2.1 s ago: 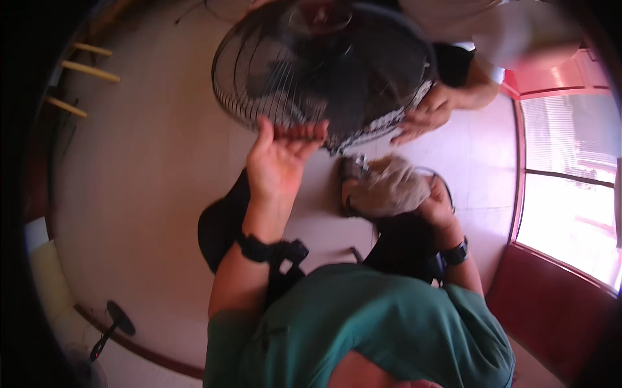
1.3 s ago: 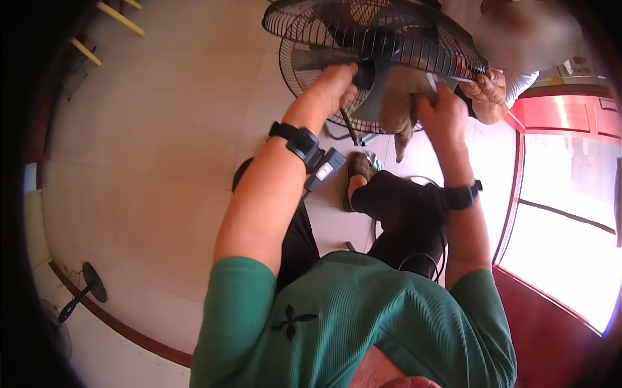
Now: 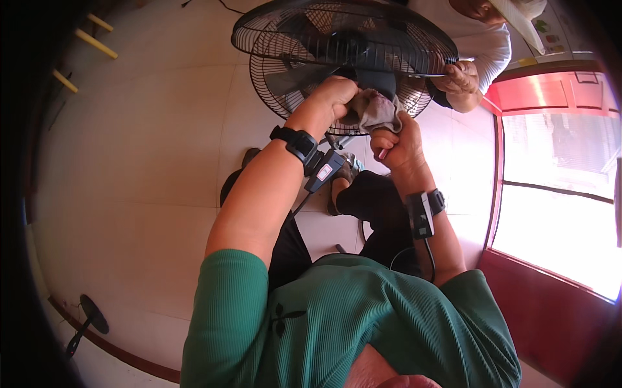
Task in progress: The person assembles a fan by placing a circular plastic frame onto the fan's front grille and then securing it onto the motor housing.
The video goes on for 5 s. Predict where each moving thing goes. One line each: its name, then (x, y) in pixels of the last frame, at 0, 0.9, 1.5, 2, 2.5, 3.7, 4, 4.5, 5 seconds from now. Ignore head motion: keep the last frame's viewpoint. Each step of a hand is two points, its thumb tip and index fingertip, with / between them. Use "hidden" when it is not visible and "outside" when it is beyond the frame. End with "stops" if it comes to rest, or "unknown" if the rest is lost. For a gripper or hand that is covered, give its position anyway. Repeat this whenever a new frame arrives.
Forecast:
gray-brown rag: (376, 110) (381, 116) (374, 98) (387, 141) (368, 116) (371, 124) (370, 121) (401, 133) (388, 117)
red-handled screwdriver: (385, 150) (404, 149) (420, 148) (434, 147) (387, 146) (398, 140) (387, 148) (433, 147) (388, 127)
left hand: (361, 85)/(366, 85) (342, 86)/(330, 84) (344, 104)/(350, 85) (355, 105)/(354, 92) (362, 89)/(362, 87) (341, 99)/(334, 83) (348, 101)/(336, 75) (352, 97)/(342, 85) (360, 104)/(360, 83)
right hand: (394, 109)/(386, 114) (403, 109)/(403, 124) (369, 112)/(380, 111) (422, 133)/(410, 141) (380, 118)/(378, 130) (392, 109)/(389, 116) (386, 116)/(383, 126) (407, 146)/(401, 154) (384, 135)/(387, 137)

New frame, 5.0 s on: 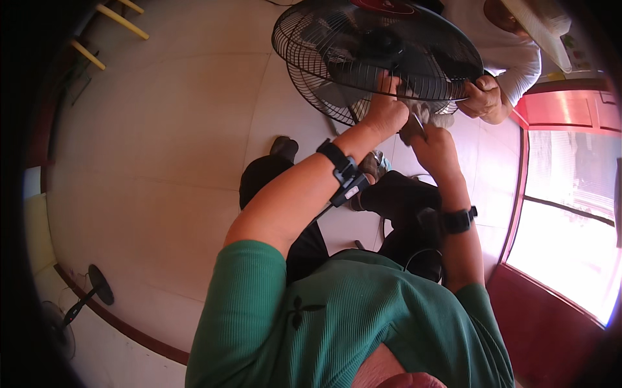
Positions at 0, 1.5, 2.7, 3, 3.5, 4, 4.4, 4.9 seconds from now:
black wire front fan grille: (377, 45) (377, 45) (377, 45) (377, 45) (377, 45) (377, 45) (377, 45) (346, 47)
gray-brown rag: (422, 116) (411, 126) (355, 113) (361, 162) (487, 245) (410, 285) (405, 287) (399, 289)
red-handled screwdriver: (421, 126) (437, 133) (370, 119) (381, 160) (413, 259) (420, 292) (421, 246) (477, 158)
left hand: (396, 101)/(397, 81) (390, 108)/(391, 101) (348, 87)/(348, 84) (355, 79)/(359, 79) (327, 106)/(327, 104) (321, 117)/(318, 117) (324, 120)/(321, 121) (272, 101)/(276, 110)
right hand: (417, 133)/(420, 136) (418, 117)/(421, 126) (363, 122)/(365, 120) (378, 176)/(373, 168) (484, 253)/(480, 254) (412, 291)/(411, 290) (415, 245)/(411, 248) (466, 152)/(456, 153)

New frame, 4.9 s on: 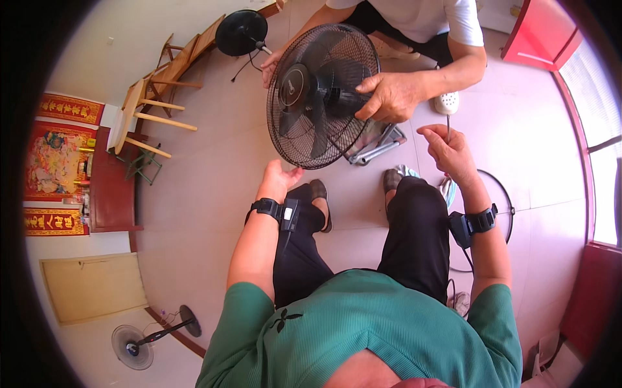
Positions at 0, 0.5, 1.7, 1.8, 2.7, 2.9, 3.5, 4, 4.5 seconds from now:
black wire front fan grille: (309, 95) (324, 92) (327, 90) (328, 90) (305, 86) (308, 82) (304, 85) (308, 82) (309, 82)
red-handled screwdriver: (448, 131) (388, 45) (389, 49) (388, 47) (504, 201) (471, 251) (454, 220) (438, 195) (421, 233)
white and light blue cloth: (445, 189) (445, 189) (445, 189) (445, 189) (445, 189) (445, 189) (434, 187) (427, 168) (427, 168)
left hand: (276, 159)/(286, 164) (288, 144)/(299, 148) (291, 141)/(303, 146) (291, 140)/(304, 145) (282, 137)/(296, 140) (278, 139)/(291, 145) (275, 150)/(288, 156) (276, 146)/(285, 149) (277, 147)/(288, 153)
right hand: (426, 133)/(422, 138) (380, 47)/(398, 56) (380, 47)/(403, 53) (382, 47)/(405, 54) (494, 204)/(495, 215) (463, 252)/(460, 259) (432, 197)/(441, 203) (432, 197)/(435, 201) (425, 240)/(424, 240)

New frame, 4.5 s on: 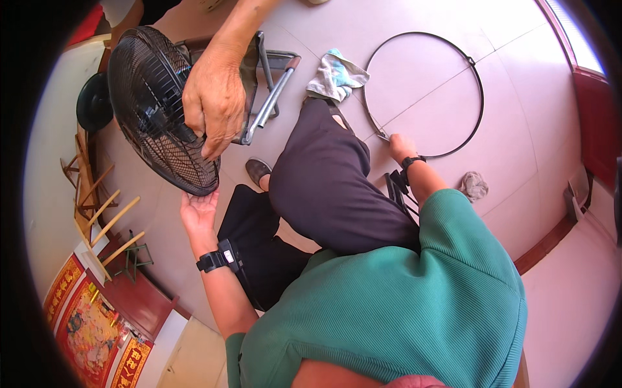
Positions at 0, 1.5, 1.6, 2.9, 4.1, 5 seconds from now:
gray-brown rag: (473, 185) hidden hidden hidden (471, 186) (491, 150)
red-handled screwdriver: (385, 138) (266, 387) outside (284, 151) hidden (530, 133)
black plastic ring: (423, 95) outside outside (212, 272) (48, 254) (65, 309)
left hand: (184, 188)/(199, 180) (173, 387)/outside (172, 383)/outside (176, 297)/(181, 281) (131, 356)/(142, 345) (153, 293)/(175, 305)
right hand: (394, 143)/(393, 143) outside/(247, 386) outside (268, 184)/(275, 180) (456, 181)/(461, 184) (513, 116)/(497, 104)

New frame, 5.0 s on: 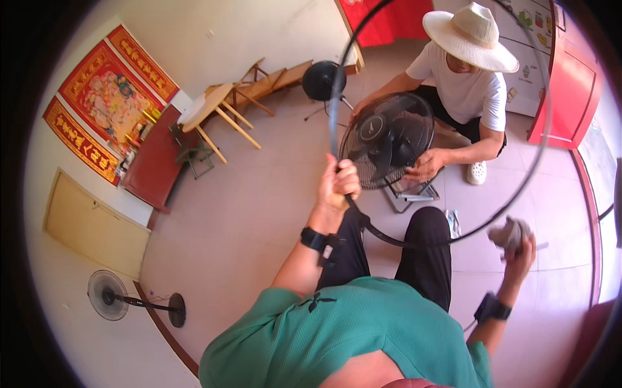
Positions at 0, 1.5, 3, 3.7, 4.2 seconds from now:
gray-brown rag: (509, 235) (410, 195) (457, 205) (433, 210) (419, 205)
red-handled screwdriver: (530, 249) hidden hidden hidden (448, 192)
black plastic ring: (439, 112) (509, 285) (545, 238) (475, 121) (448, 107)
left hand: (326, 153)/(336, 167) (395, 209)/(385, 232) (401, 226)/(419, 188) (392, 167)/(389, 198) (382, 173)/(377, 203)
right hand: (523, 236)/(518, 230) (411, 192)/(409, 185) (466, 187)/(462, 195) (451, 181)/(444, 187) (430, 184)/(426, 193)

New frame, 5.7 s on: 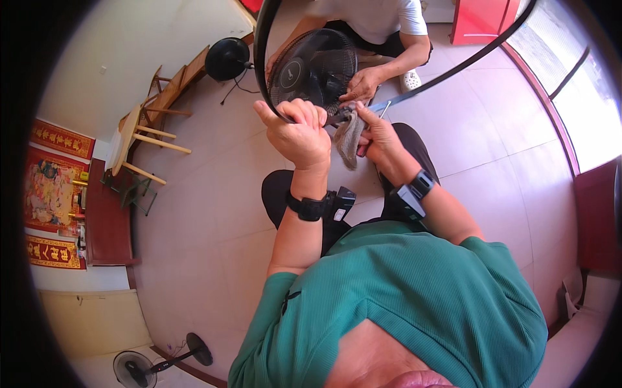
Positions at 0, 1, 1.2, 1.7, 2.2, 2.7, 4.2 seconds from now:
gray-brown rag: (349, 136) (334, 156) (332, 157) (380, 119) (359, 140) (361, 135) (473, 161)
red-handled screwdriver: (381, 116) (371, 130) (369, 131) (393, 113) (389, 113) (385, 113) (378, 96)
black plastic ring: (394, 29) (409, 35) (391, 30) outside (319, 17) (333, 31) (281, 55)
left hand: (254, 104)/(293, 127) (279, 123)/(335, 110) (271, 108)/(309, 136) (169, 88)/(235, 64) (244, 125)/(270, 145) (279, 121)/(304, 130) (256, 129)/(274, 140)
right hand: (365, 100)/(360, 110) (350, 118)/(347, 127) (350, 119)/(347, 130) (378, 98)/(375, 112) (386, 95)/(387, 108) (370, 103)/(370, 124) (366, 101)/(369, 110)

